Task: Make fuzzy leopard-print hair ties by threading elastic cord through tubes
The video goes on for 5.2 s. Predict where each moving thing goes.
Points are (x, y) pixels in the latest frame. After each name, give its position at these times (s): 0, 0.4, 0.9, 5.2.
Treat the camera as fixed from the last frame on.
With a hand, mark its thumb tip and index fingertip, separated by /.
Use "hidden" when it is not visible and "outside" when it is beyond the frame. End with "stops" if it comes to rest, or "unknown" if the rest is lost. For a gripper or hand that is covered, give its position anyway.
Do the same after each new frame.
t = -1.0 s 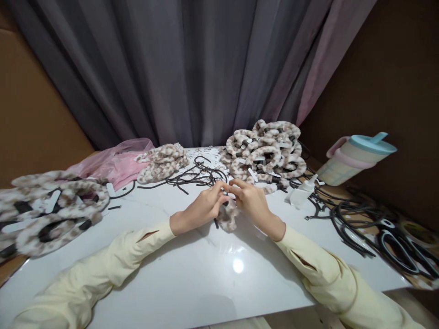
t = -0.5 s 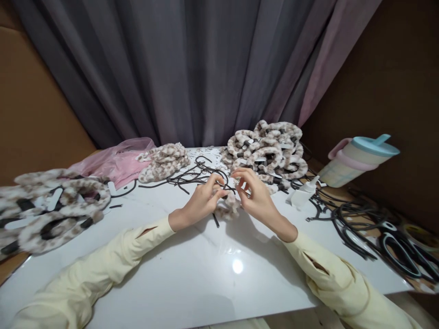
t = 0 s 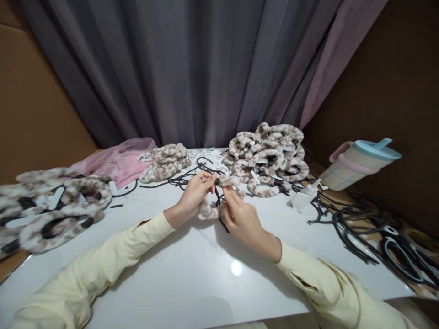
fuzzy leopard-print tube: (217, 199) (216, 204) (214, 209) (208, 183)
black elastic cord: (219, 201) (222, 204) (218, 209) (208, 216)
left hand: (220, 175)/(214, 181) (224, 182)/(219, 190) (220, 185)/(219, 190) (206, 170)/(204, 175)
right hand: (226, 204)/(218, 190) (215, 198)/(216, 209) (224, 199)/(222, 208) (204, 180)/(204, 190)

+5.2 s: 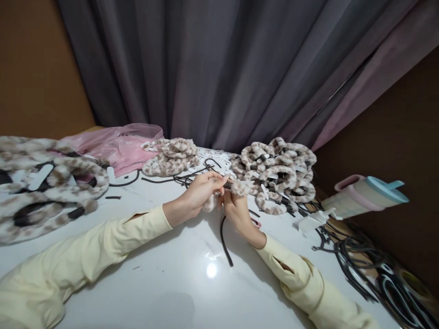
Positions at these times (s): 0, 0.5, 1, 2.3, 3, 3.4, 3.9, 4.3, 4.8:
fuzzy leopard-print tube: (226, 192) (230, 193) (216, 201) (220, 205) (225, 216) (218, 211) (211, 214) (208, 217) (211, 218)
black elastic cord: (223, 230) (224, 237) (224, 231) (224, 230) (231, 243) (229, 227) (228, 239) stops
left hand: (229, 179)/(225, 184) (225, 186)/(226, 188) (220, 182)/(220, 186) (222, 182)/(223, 188) (232, 192)/(231, 196) (225, 180)/(219, 187) (222, 181)/(215, 188) (224, 185)/(217, 192) (225, 186)/(221, 194)
right hand: (221, 187)/(218, 198) (216, 193)/(219, 210) (219, 196)/(227, 206) (232, 188)/(230, 195) (228, 193)/(229, 202) (234, 187)/(230, 179) (223, 200)/(213, 194) (220, 206)/(213, 205) (228, 195)/(219, 195)

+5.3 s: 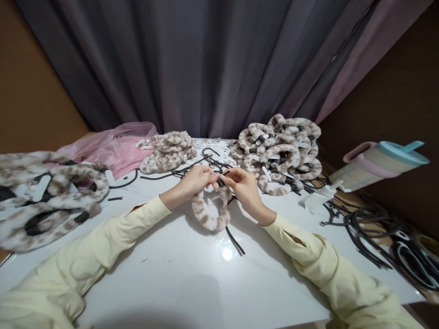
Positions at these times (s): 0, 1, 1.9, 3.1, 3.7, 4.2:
fuzzy leopard-print tube: (211, 209) (218, 216) (221, 208) (204, 221) (214, 207) (210, 204)
black elastic cord: (230, 233) (239, 236) (236, 229) (234, 230) stops
left hand: (220, 175)/(217, 182) (222, 186)/(226, 189) (228, 213)/(229, 205) (224, 205)/(210, 216) (224, 211)/(216, 224) (222, 225)/(221, 229)
right hand: (220, 176)/(226, 178) (228, 184)/(232, 183) (241, 208)/(227, 202) (236, 213)/(224, 215) (232, 207)/(227, 211) (225, 215)/(227, 215)

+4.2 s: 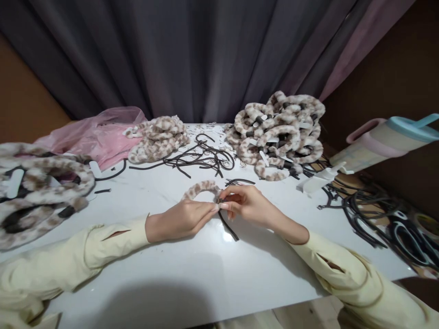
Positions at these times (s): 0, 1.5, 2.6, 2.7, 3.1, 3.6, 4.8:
fuzzy leopard-print tube: (202, 192) (196, 214) (195, 208) (195, 208) (196, 208) (203, 192) (197, 188)
black elastic cord: (224, 219) (220, 207) (227, 227) (227, 227) (224, 218) (219, 197) (217, 207)
pink thread snips: (246, 189) (246, 189) (246, 189) (246, 189) (246, 189) (246, 189) (277, 225)
left hand: (215, 213)/(214, 217) (219, 192)/(217, 208) (223, 199)/(218, 205) (223, 198)/(219, 205) (222, 197)/(219, 204) (221, 184)/(209, 191) (221, 195)/(216, 201)
right hand: (218, 203)/(220, 203) (219, 206)/(223, 193) (219, 210)/(219, 216) (221, 210)/(220, 217) (230, 211)/(227, 218) (202, 221)/(225, 228) (275, 232)/(266, 210)

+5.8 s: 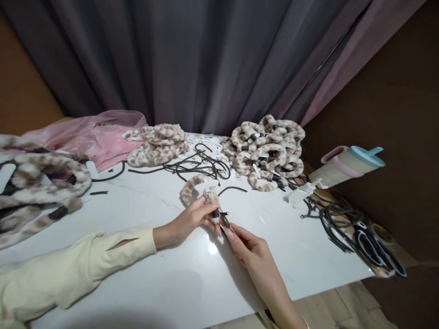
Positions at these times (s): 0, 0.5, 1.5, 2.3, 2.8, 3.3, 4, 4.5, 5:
pink thread snips: (227, 225) (226, 223) (228, 225) (248, 228) (231, 236) (228, 231) (226, 226) stops
right hand: (226, 228)/(219, 226) (225, 224)/(221, 237) (229, 222)/(227, 240) (253, 215)/(239, 238) (223, 233)/(232, 245) (227, 228)/(222, 247) (225, 225)/(224, 245) (226, 225)/(229, 247) (229, 226)/(234, 251)

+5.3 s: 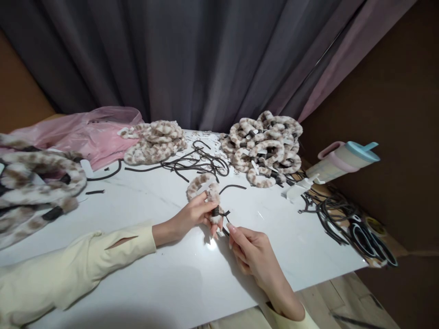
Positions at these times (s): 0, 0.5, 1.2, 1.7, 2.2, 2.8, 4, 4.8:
left hand: (221, 201)/(217, 207) (225, 206)/(220, 212) (224, 204)/(221, 210) (225, 205)/(219, 212) (226, 206)/(221, 213) (226, 206)/(221, 212) (226, 204)/(220, 211) (227, 208)/(221, 214)

